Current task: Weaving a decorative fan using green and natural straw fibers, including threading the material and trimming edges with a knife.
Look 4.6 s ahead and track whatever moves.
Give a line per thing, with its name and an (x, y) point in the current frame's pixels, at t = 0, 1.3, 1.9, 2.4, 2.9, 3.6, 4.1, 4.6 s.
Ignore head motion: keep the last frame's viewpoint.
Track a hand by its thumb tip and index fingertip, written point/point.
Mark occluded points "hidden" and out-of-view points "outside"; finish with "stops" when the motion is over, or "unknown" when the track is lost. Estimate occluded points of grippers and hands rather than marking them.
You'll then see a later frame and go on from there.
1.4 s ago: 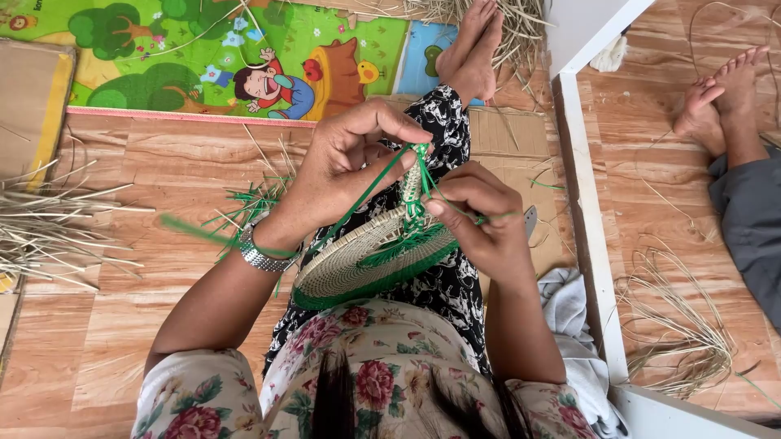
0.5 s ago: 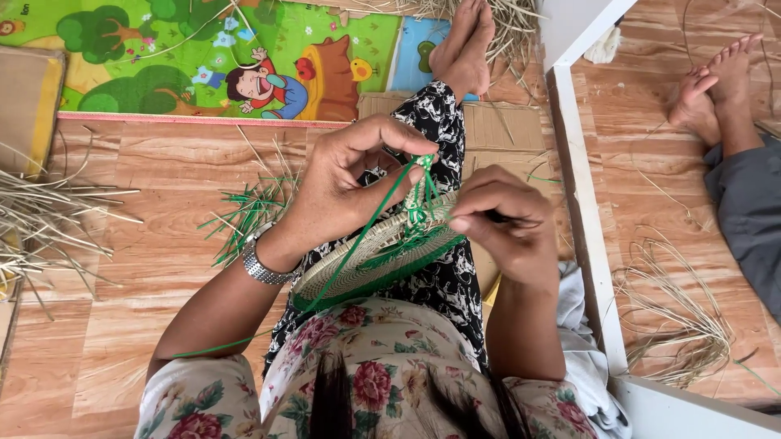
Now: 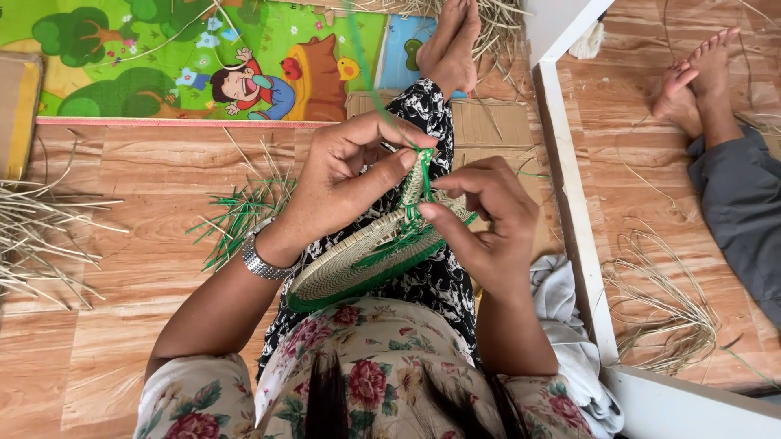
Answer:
green and natural woven straw fan: (382, 254) (390, 250) (384, 245) (384, 245) (380, 245) (382, 240) (457, 210) (454, 220)
kitchen knife with yellow handle: (518, 224) (518, 224) (518, 224) (518, 224) (518, 224) (518, 224) (518, 224) (519, 250)
thin black awl: hidden (518, 168) (471, 183) (469, 199) (467, 218) (463, 221) hidden hidden
left hand: (411, 157)/(414, 153) (431, 158)/(422, 160) (412, 120)/(414, 121) (418, 138)/(439, 128) (414, 144)/(432, 139) (406, 132)/(426, 116) (425, 76)/(436, 57) (412, 79)/(405, 67)
right hand: (421, 199)/(437, 180) (455, 150)/(452, 132) (418, 174)/(428, 159) (432, 150)/(440, 144) (425, 161)/(424, 157) (413, 180)/(417, 173) (491, 169)/(499, 158) (510, 265)/(525, 273)

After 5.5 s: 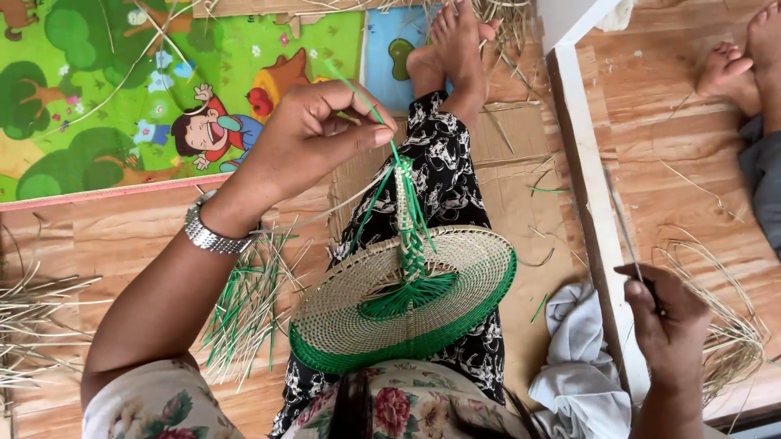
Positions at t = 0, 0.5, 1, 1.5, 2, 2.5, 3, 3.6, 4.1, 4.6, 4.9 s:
green and natural woven straw fan: (404, 296) (410, 284) (403, 278) (400, 279) (400, 283) (407, 290) (407, 290) (426, 296) (493, 273) (483, 250) (483, 246)
kitchen knife with yellow handle: (632, 250) (467, 212) (443, 191) (445, 193) (438, 192) (498, 93) (524, 231) (533, 241) stops
thin black awl: hidden (584, 219) (548, 219) (550, 222) (546, 215) hidden hidden hidden (543, 242) (492, 235) (492, 233)
left hand: (386, 135)/(387, 132) (389, 148)/(385, 154) (386, 200)/(394, 204) (382, 204)/(393, 206) (381, 210)/(394, 209) (367, 261)/(380, 250) (255, 219)/(253, 200) (447, 194)/(482, 174) (512, 231)/(563, 204) (478, 240)/(511, 216) (474, 238)/(507, 211)
right hand: (628, 283)/(624, 269) (488, 232)/(512, 217) (466, 211)/(487, 206) (466, 215)/(488, 208) (461, 213)/(481, 203) (517, 147)/(536, 154) (522, 255)/(525, 259) (540, 198)/(541, 184) (544, 258)/(550, 233) (500, 265)/(500, 231) (502, 264)/(499, 229)

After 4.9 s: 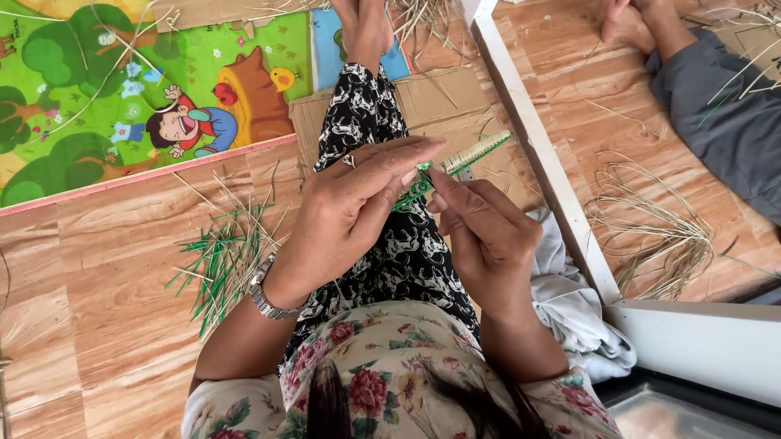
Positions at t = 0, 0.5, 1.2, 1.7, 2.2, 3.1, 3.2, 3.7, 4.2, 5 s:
green and natural woven straw fan: (417, 189) (422, 184) (420, 184) (400, 197) (394, 199) (396, 204) (395, 204) (394, 202) (399, 202) (410, 206)
thin black awl: (430, 178) (430, 177) hidden hidden hidden (447, 196) (447, 195) (447, 198) (452, 201) (452, 220)
left hand: (408, 183)/(436, 146) (413, 187)/(433, 146) (412, 182)/(428, 142) (378, 171)/(414, 133) (372, 166)/(407, 130) (384, 190)/(406, 142) (370, 186)/(403, 144) (374, 189)/(404, 146) (381, 189)/(415, 145) (397, 228)/(406, 192)
right hand: (446, 212)/(435, 171) (436, 203)/(436, 170) (443, 208)/(428, 172) (424, 182)/(419, 152) (415, 183)/(408, 154) (413, 184)/(415, 170) (415, 184)/(416, 171) (420, 185)/(421, 173) (425, 187)/(422, 179) (418, 213)/(430, 211)

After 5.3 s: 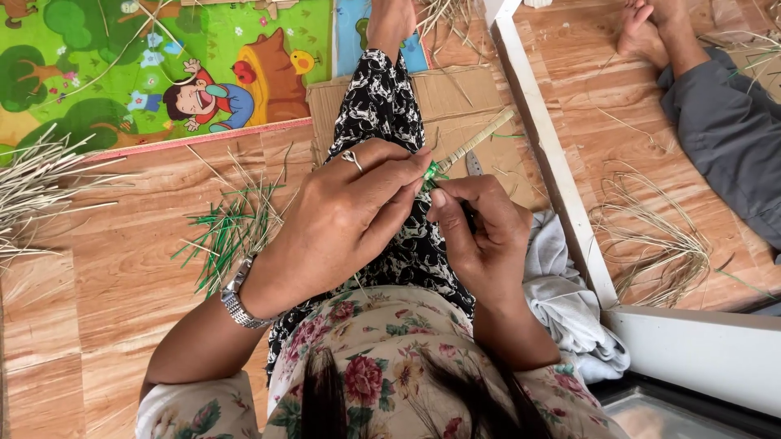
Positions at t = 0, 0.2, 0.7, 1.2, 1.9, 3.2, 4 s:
green and natural woven straw fan: (430, 178) (426, 179) (417, 180) (412, 179) (400, 189) (389, 189) (373, 186)
thin black awl: (469, 213) (466, 211) hidden hidden hidden hidden (409, 148)
left hand: (413, 187)/(427, 164) (409, 184)/(427, 161) (401, 178)/(415, 153) (394, 179)/(410, 149) (387, 169)/(403, 157) (373, 179)/(375, 171) (351, 167)/(382, 104)
right hand: (435, 197)/(439, 192) (433, 192)/(435, 192) (424, 170)/(429, 169) (415, 167)/(421, 164) (413, 167)/(419, 164) (403, 167)/(408, 164) (382, 153)/(385, 135)

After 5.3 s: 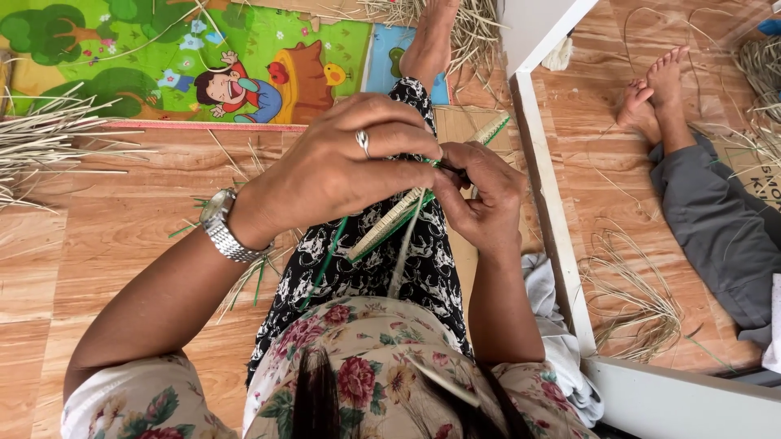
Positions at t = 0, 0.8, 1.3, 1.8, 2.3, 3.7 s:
green and natural woven straw fan: (415, 201) (420, 197) (425, 190) (427, 188) (461, 141) (411, 189)
kitchen knife with yellow handle: hidden hidden hidden hidden (506, 199) (459, 76)
left hand: (424, 184)/(432, 174) (397, 169)/(393, 174) (390, 143)/(388, 144) (412, 139)/(415, 134) (392, 80)/(394, 63) (414, 116)/(414, 117)
right hand: (426, 172)/(434, 156) (415, 160)/(422, 138) (417, 153)/(423, 135) (420, 159)/(434, 112) (533, 176)/(534, 175) (440, 131)/(449, 116)

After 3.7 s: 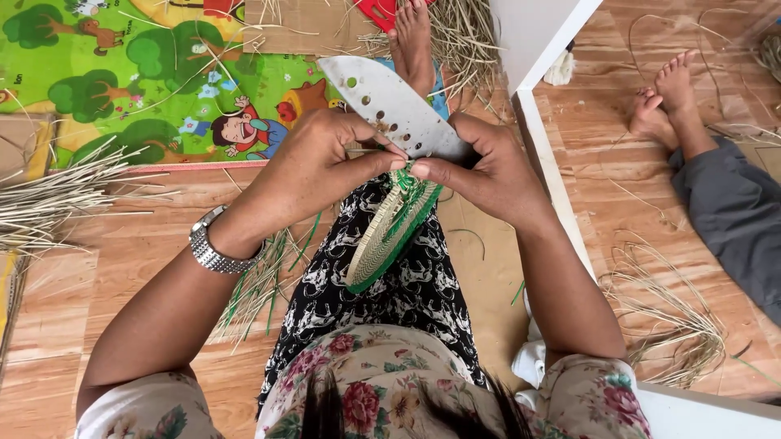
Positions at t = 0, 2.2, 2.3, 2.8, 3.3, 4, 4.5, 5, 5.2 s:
green and natural woven straw fan: (395, 226) hidden (412, 193) (378, 203) (398, 202) (414, 240) (405, 243) stops
kitchen knife with yellow handle: (421, 126) (502, 272) (502, 272) (502, 272) hidden hidden hidden hidden hidden
thin black awl: hidden hidden hidden hidden (457, 198) (437, 203) (433, 207) (426, 207) (425, 206)
right hand: (420, 171)/(427, 157) (445, 244)/(444, 236) (430, 243)/(432, 228) (422, 242)/(432, 232) (410, 201)/(423, 172) (386, 192)/(398, 177) (385, 195)/(398, 179) (381, 196)/(392, 179) (380, 197)/(390, 180)

